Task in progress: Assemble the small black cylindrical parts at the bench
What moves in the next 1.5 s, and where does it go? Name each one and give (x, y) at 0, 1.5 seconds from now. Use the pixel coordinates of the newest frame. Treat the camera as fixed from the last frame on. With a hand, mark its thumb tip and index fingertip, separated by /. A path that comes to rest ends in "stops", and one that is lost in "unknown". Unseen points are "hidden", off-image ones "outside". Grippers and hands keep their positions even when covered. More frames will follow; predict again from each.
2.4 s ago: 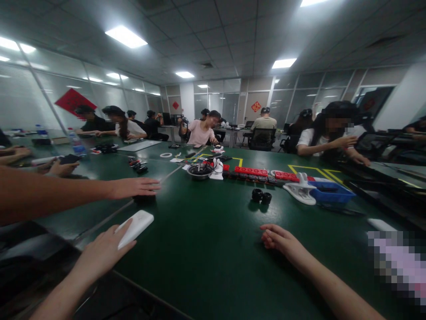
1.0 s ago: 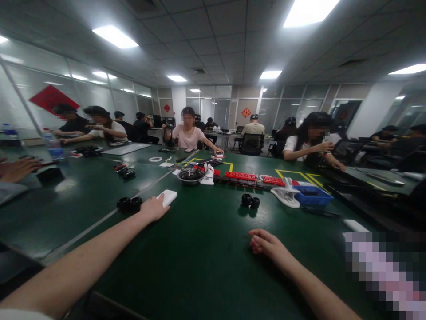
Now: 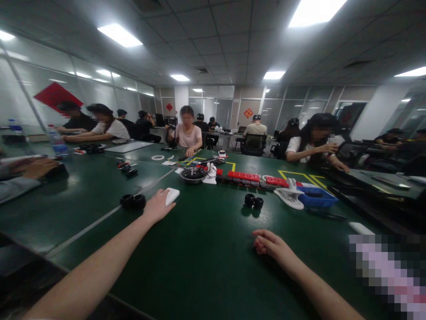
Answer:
white power bank: (169, 197) (170, 188)
left hand: (174, 202)/(169, 191) (173, 196)/(164, 180)

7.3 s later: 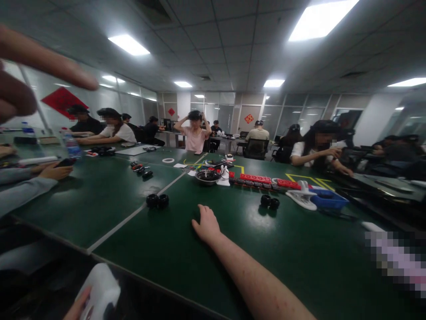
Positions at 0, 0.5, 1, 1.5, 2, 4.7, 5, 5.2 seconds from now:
white power bank: hidden (102, 266) (148, 235) (176, 245) (178, 245) hidden hidden hidden
right hand: (194, 221)/(199, 205) (198, 221)/(199, 207) (200, 225)/(200, 213) (213, 241)/(209, 227) (213, 244)/(208, 231) (258, 248)/(251, 241) stops

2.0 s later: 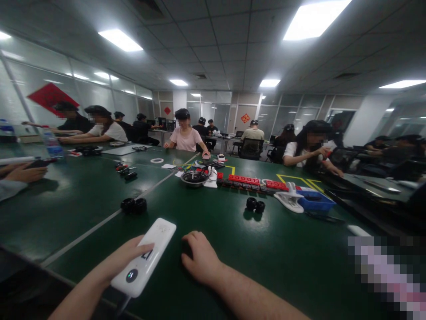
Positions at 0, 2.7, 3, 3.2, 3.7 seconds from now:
black cylindrical ring: (140, 205) (140, 205) (140, 205) (139, 202) (133, 214)
right hand: (184, 255)/(182, 240) (234, 259)/(227, 250) (234, 257)/(228, 251) (235, 258)/(229, 252) (235, 260)/(230, 255)

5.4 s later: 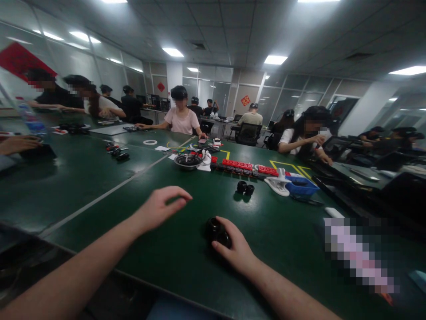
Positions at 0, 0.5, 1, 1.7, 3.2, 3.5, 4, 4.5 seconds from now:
black cylindrical ring: (213, 228) (210, 227) (212, 233) (216, 229) (294, 238) (293, 239) (301, 246) (326, 255)
black cylindrical ring: (222, 236) (224, 236) (226, 239) (230, 242) (308, 257) (308, 257) (314, 258) (410, 282)
phone with pink screen: (356, 252) (356, 252) (356, 252) (356, 252) (362, 245) (380, 242) (395, 244) (395, 244)
right hand: (215, 243)/(217, 218) (216, 241)/(221, 221) (225, 249)/(221, 232) (230, 249)/(229, 231) (350, 250)/(379, 232) (364, 244)/(392, 228) (333, 245)/(339, 221) (401, 281)/(407, 270)

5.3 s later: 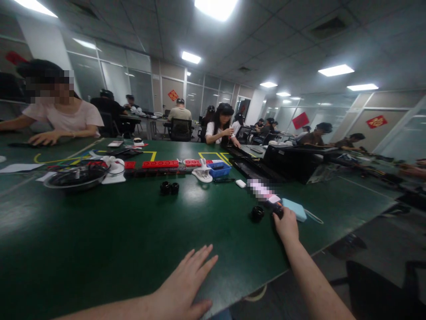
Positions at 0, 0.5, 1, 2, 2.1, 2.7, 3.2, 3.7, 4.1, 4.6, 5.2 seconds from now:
black cylindrical ring: (257, 213) (255, 211) (269, 217) stops
black cylindrical lens part: (165, 188) (165, 188) (165, 188) (165, 188) (165, 188) (165, 188) (157, 188) (155, 251) (155, 241) (157, 233) (158, 234)
left hand: (206, 306)/(219, 259) (191, 318)/(205, 265) (192, 318)/(205, 265) (193, 313)/(203, 262) (193, 315)/(204, 262) (159, 210)/(154, 195) (162, 192)/(155, 190) (160, 268)/(160, 250) (157, 255)/(161, 229) (157, 247)/(162, 225) (157, 248)/(159, 235)
right hand: (274, 211)/(278, 207) (245, 211)/(250, 202) (276, 211)/(287, 201) (295, 220)/(304, 218) (302, 220)/(317, 218) (174, 194)/(178, 182) (184, 189)/(187, 182) (138, 266)/(148, 235) (158, 250)/(147, 223) (158, 242)/(152, 217) (155, 244)/(156, 217)

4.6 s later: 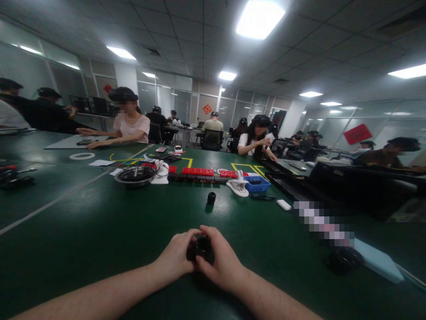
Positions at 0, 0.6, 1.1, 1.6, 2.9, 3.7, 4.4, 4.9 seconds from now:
left hand: (199, 263)/(203, 238) (199, 264)/(200, 249) stops
right hand: (203, 259)/(199, 228) (198, 260)/(200, 229) (194, 265)/(200, 225) (199, 265)/(199, 227) (203, 257)/(203, 222) (196, 259)/(203, 224) (198, 248)/(201, 236) (208, 247)/(203, 243)

